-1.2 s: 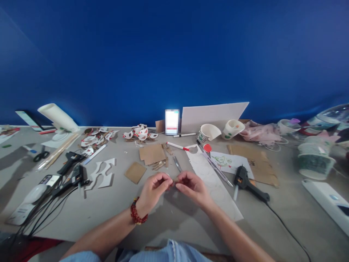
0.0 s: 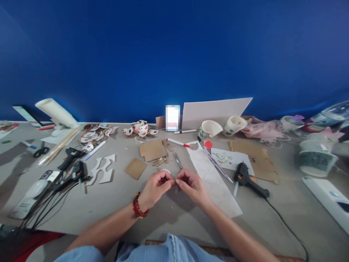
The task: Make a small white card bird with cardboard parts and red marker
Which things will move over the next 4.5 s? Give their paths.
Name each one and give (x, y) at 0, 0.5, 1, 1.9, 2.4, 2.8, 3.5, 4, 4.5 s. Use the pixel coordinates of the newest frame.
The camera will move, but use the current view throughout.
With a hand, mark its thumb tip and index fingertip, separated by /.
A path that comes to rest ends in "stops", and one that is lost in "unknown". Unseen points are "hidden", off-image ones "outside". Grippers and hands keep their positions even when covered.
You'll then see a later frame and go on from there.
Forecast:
tiny brown cardboard piece: (175, 181) (175, 180) (174, 180) (174, 180) (169, 175) (171, 177) stops
left hand: (172, 183)/(172, 185) (174, 180)/(172, 184) (175, 180)/(171, 185) (172, 180)/(171, 183) (167, 174)/(166, 179) (171, 177)/(169, 182) (172, 178)/(170, 183) (173, 180)/(172, 182) (171, 180)/(173, 180)
right hand: (177, 181)/(179, 183) (178, 182)/(177, 184) (178, 182)/(176, 184) (177, 179)/(176, 182) (183, 168)/(180, 167) (175, 178)/(174, 179) (178, 184)/(170, 181) (178, 181)/(173, 179) (177, 181)/(176, 182)

